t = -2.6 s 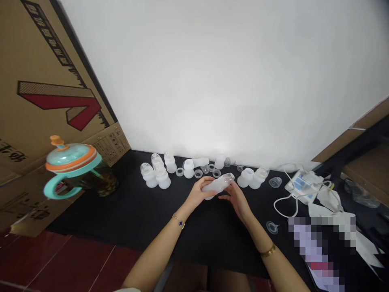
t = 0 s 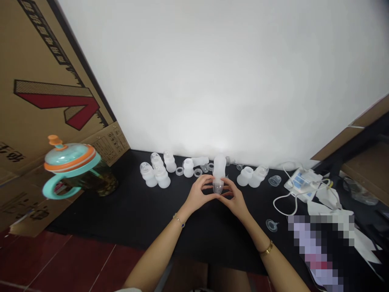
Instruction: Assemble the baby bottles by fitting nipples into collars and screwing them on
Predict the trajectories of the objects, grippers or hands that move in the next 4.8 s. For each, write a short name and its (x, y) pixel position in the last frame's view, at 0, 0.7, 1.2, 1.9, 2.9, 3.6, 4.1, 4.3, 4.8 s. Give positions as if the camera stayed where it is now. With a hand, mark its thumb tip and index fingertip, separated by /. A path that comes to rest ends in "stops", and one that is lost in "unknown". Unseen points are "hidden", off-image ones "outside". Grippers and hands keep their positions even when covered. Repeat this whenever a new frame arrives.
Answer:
capped frosted baby bottle: (219, 174) (218, 176) (219, 177) (220, 177) (218, 178) (221, 181) (219, 187) (218, 187) (216, 192)
right hand: (216, 195)/(220, 179) (216, 196)/(222, 181) (217, 196)/(223, 182) (218, 197)/(223, 183) (217, 198)/(222, 183) (216, 200)/(226, 171) (231, 192)/(219, 178) (234, 181)/(218, 190) (216, 199)/(228, 170)

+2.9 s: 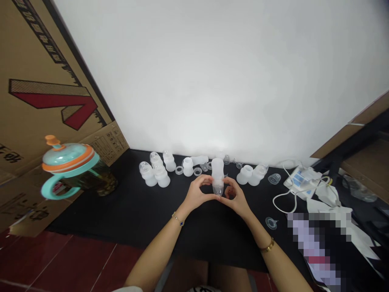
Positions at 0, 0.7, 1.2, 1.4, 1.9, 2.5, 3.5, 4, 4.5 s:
capped frosted baby bottle: (218, 177) (221, 180) (219, 185) (218, 186) (216, 190) (217, 192) (215, 184) stops
left hand: (221, 197)/(214, 182) (219, 199)/(214, 174) (217, 192)/(216, 177) (220, 192)/(218, 181) (219, 189)/(216, 176) (221, 194)/(219, 178) (214, 184)/(212, 173) (214, 186)/(212, 172) (217, 190)/(214, 176)
right hand: (217, 196)/(222, 182) (216, 199)/(226, 170) (231, 191)/(219, 177) (233, 180)/(217, 189) (216, 198)/(227, 169) (217, 198)/(225, 174) (221, 186)/(218, 177) (220, 188)/(218, 176) (219, 191)/(219, 176)

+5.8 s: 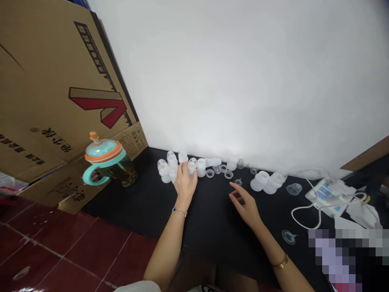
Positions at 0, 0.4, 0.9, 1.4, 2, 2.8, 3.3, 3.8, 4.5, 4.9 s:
translucent collar ring: (210, 173) (210, 173) (210, 173) (210, 173) (210, 173) (210, 173) (223, 178) (222, 182) (232, 185) (227, 183)
open frosted bottle body: (201, 168) (201, 168) (201, 168) (201, 168) (201, 168) (212, 170) stops
translucent collar ring: (193, 170) (193, 170) (193, 170) (193, 170) (193, 170) (199, 176) (204, 180) stops
left hand: (195, 170)/(188, 162) (194, 169)/(186, 160) (191, 170)/(184, 158) (201, 173)/(199, 164) (202, 182)/(201, 179) (214, 182)/(210, 184) (220, 187)/(223, 180) (220, 190)/(222, 188) (225, 183)/(221, 187) (217, 181)/(223, 182)
right hand: (232, 194)/(230, 184) (232, 195)/(228, 185) (232, 194)/(227, 187) (233, 193)/(228, 189) (232, 193)/(228, 191) (236, 192)/(232, 189) (239, 188)/(235, 182) (239, 186)/(236, 181) (238, 187)/(236, 181) (242, 185)/(238, 182)

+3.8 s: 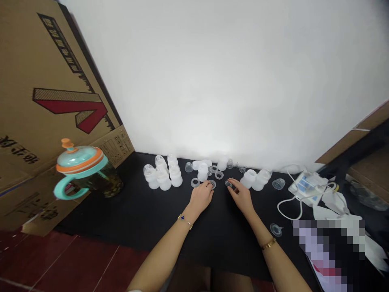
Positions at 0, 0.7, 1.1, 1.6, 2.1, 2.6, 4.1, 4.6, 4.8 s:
left hand: (212, 190)/(213, 189) (215, 184)/(212, 188) (208, 182)/(214, 183) (211, 185)/(213, 179) (217, 193)/(214, 179) (218, 194)/(214, 182) (217, 188)/(214, 180) (216, 191)/(213, 178) (217, 192)/(213, 179)
right hand: (229, 186)/(226, 181) (229, 187)/(226, 181) (232, 185)/(228, 182) (231, 185)/(230, 186) (231, 186)/(233, 187) (230, 187)/(234, 189) (229, 187)/(230, 186) stops

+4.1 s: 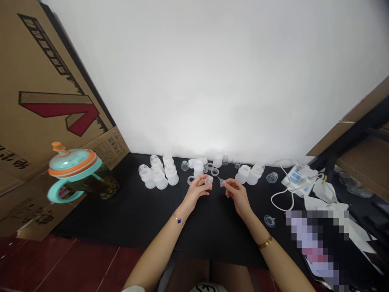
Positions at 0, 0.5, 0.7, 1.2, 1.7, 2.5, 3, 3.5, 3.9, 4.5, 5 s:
translucent collar ring: (208, 181) (208, 181) (209, 182) (209, 179) (211, 181) (216, 187) (217, 188) (217, 187) (217, 185) stops
left hand: (212, 184)/(210, 177) (212, 187)/(209, 175) (213, 189)/(209, 176) (210, 181)/(210, 177) (213, 182)/(212, 177) (219, 193)/(216, 183) (220, 195)/(217, 184) (220, 193)/(217, 183) (214, 184)/(212, 182) (213, 182)/(214, 180) (215, 184)/(214, 180)
right hand: (224, 183)/(225, 182) (224, 184)/(226, 184) (224, 184)/(226, 184) (225, 181)/(224, 181) (222, 184)/(220, 182) (218, 187)/(219, 186) (219, 187)/(220, 186) (218, 188)/(219, 189) (218, 187)/(219, 188) stops

